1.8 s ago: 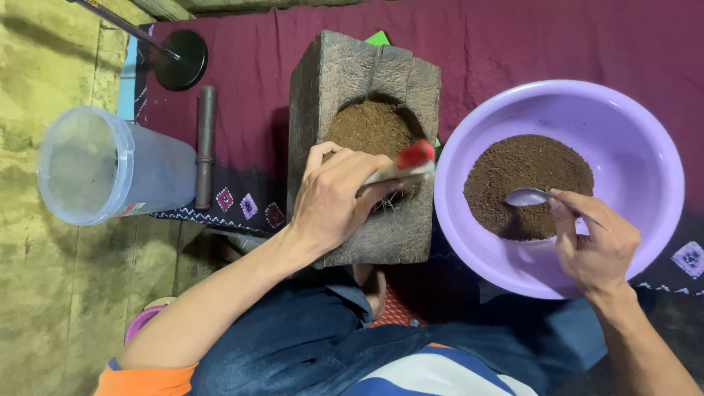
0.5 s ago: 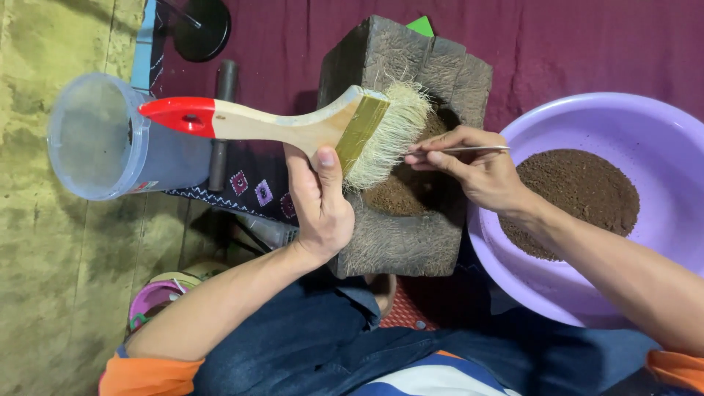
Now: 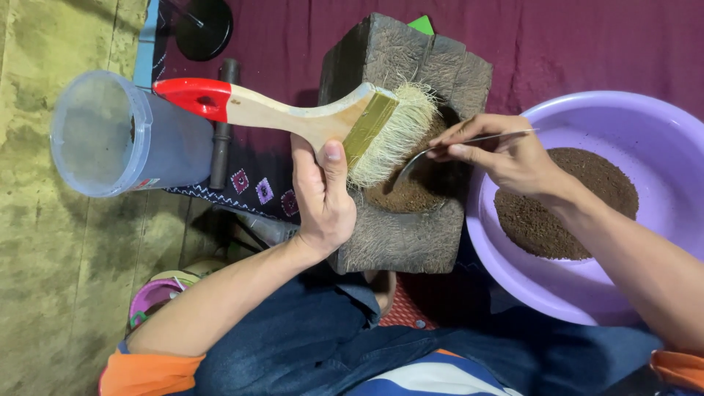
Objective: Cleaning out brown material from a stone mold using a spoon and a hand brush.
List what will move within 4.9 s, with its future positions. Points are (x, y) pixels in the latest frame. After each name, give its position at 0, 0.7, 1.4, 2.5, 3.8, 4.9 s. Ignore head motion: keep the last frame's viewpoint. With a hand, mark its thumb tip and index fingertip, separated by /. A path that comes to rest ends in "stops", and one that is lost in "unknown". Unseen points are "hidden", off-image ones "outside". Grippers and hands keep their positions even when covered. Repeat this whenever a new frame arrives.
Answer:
wooden brush with red-tipped handle: (321, 125) (325, 126) (335, 126) (340, 124) (343, 125) (348, 125)
metal spoon: (451, 144) (460, 129) (446, 155) (468, 145) (453, 140) (462, 165)
left hand: (340, 148)/(326, 106) (348, 152)/(340, 114) (353, 152)/(357, 131) (353, 150)/(356, 137) (358, 151)/(365, 137) (364, 149)/(369, 140)
right hand: (447, 149)/(444, 143) (444, 140)/(443, 134) (432, 170)/(429, 164) (471, 159)/(468, 156) (448, 148)/(465, 151) (454, 169)/(453, 170)

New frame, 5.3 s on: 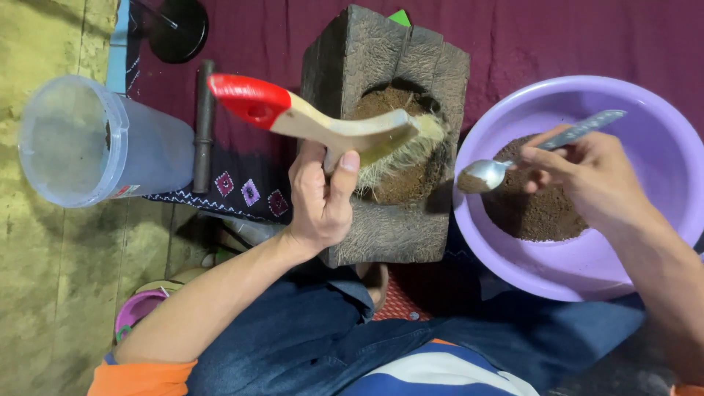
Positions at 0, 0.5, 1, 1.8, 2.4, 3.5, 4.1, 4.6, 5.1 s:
wooden brush with red-tipped handle: (336, 132) (461, 207) (436, 186) (343, 121) (310, 111) (269, 93) (277, 72) stops
metal spoon: (536, 150) (649, 170) (620, 188) (517, 151) (447, 209) (448, 115) (439, 107) (424, 94) (417, 92)
left hand: (348, 160)/(348, 152) (435, 213)/(428, 202) (436, 192)/(431, 180) (365, 147)/(348, 134) (377, 140)/(340, 114) (276, 97)/(280, 73) (323, 67)/(292, 23) (334, 75)/(288, 38) (340, 72)/(303, 44)
right hand: (533, 152)/(524, 148) (648, 168)/(651, 164) (629, 181)/(625, 175) (511, 136)/(492, 138) (463, 192)/(426, 202) (446, 110)/(446, 110) (443, 110)/(438, 97) (448, 114)/(432, 82) (435, 110)/(425, 86)

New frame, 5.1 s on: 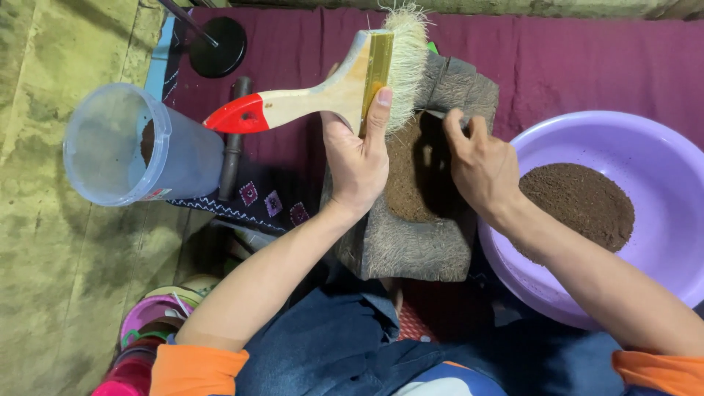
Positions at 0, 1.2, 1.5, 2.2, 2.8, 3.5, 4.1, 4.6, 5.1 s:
wooden brush with red-tipped handle: (337, 93) (332, 90) (330, 90) (333, 87) (340, 88) (332, 88) (339, 94) (355, 101) (363, 103)
metal spoon: (449, 119) (424, 162) (427, 158) (432, 125) (436, 128) (432, 140) (441, 183) (424, 191) (425, 151)
left hand: (394, 97)/(360, 69) (385, 96)/(362, 71) (387, 93)/(362, 67) (389, 93)/(367, 72) (390, 97)/(368, 68) (377, 96)/(375, 95) (383, 103)/(375, 92) (395, 104)/(397, 115) (403, 107)/(401, 115)
right hand: (465, 137)/(458, 114) (435, 164)/(430, 161) (416, 148)/(419, 140) (441, 140)/(434, 130) (447, 138)/(441, 130) (439, 143)/(440, 136) (449, 173)/(437, 165) (442, 192)/(424, 181) (437, 160)/(425, 143)

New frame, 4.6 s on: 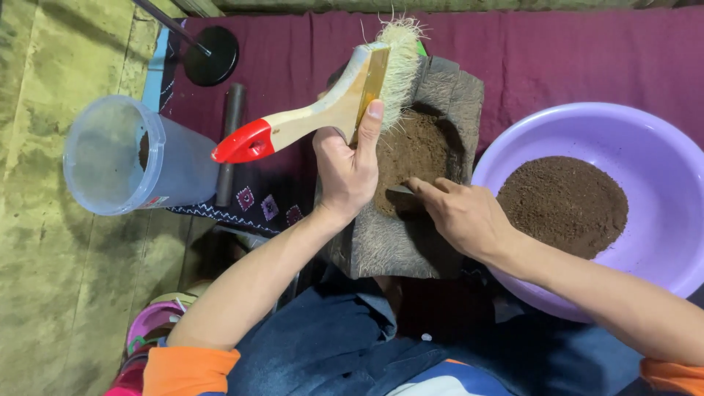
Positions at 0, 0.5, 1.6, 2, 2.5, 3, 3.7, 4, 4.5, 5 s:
metal spoon: (412, 194) (412, 155) (422, 136) (414, 200) (410, 157) (425, 131) (410, 151) (416, 195) (402, 167) (414, 152)
left hand: (377, 111)/(381, 120) (385, 113)/(384, 121) (385, 113)/(383, 113) (382, 112)/(384, 132) (382, 112)/(385, 128) (389, 114)/(382, 98) (389, 116)/(390, 125) (387, 114)/(387, 111) (386, 115)/(388, 113) (390, 114)/(381, 101)
right hand: (430, 194)/(412, 185) (424, 164)/(413, 147) (433, 149)/(422, 132) (439, 203)/(415, 182) (427, 168)/(413, 151) (439, 144)/(430, 131) (420, 158)/(409, 146) (438, 196)/(419, 184) (419, 175)/(400, 158) (429, 161)/(416, 146)

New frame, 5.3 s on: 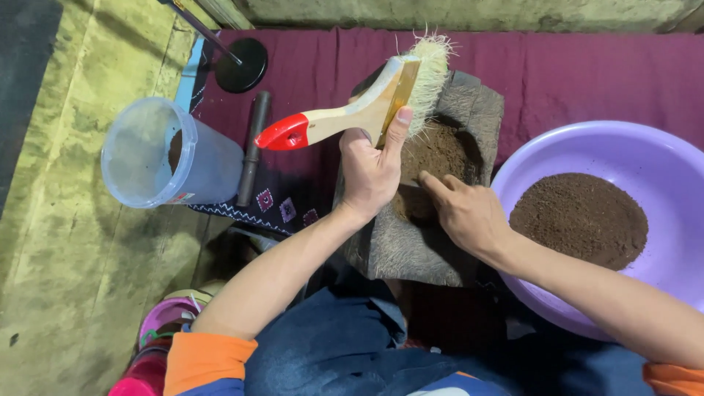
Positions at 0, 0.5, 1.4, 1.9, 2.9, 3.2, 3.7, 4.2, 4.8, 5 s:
wooden brush with red-tipped handle: (370, 112) (373, 115) (368, 113) (357, 122) (356, 122) (348, 120) (357, 119) (359, 121) (361, 119) (364, 117)
metal spoon: (421, 186) (436, 133) (419, 148) (423, 181) (429, 139) (402, 185) (421, 146) (411, 212) (405, 190) (413, 206)
left hand: (410, 120)/(402, 105) (412, 120)/(404, 108) (406, 121)/(403, 114) (399, 124)/(390, 106) (395, 125)/(396, 119) (392, 123)/(388, 106) (398, 121)/(393, 104) (399, 120)/(392, 100) (402, 120)/(397, 102) (409, 118)/(401, 97)
right hand: (443, 191)/(422, 178) (443, 150)/(434, 139) (418, 156)/(421, 153) (433, 191)/(431, 186) (425, 154)/(434, 154) (413, 196)/(413, 193) (423, 156)/(430, 157) (447, 209)/(424, 198) (434, 190)/(413, 179) (448, 203)/(429, 197)

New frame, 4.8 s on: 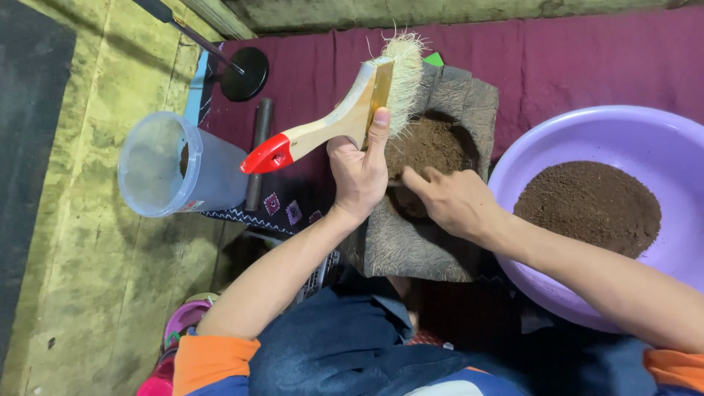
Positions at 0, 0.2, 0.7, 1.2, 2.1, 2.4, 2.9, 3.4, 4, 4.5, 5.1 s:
metal spoon: (403, 185) (411, 200) (403, 162) (424, 156) (430, 132) (400, 168) (431, 149) (419, 197) (416, 138) (436, 162) (426, 197)
right hand: (432, 183)/(410, 174) (446, 195)/(427, 190) (410, 172)/(414, 173) (436, 169)/(436, 164) (440, 153)/(439, 147) (417, 176)/(413, 174) (447, 161)/(447, 157) (456, 200)/(435, 193) (429, 147)/(428, 145) (459, 173)/(445, 163) (458, 202)/(445, 200)

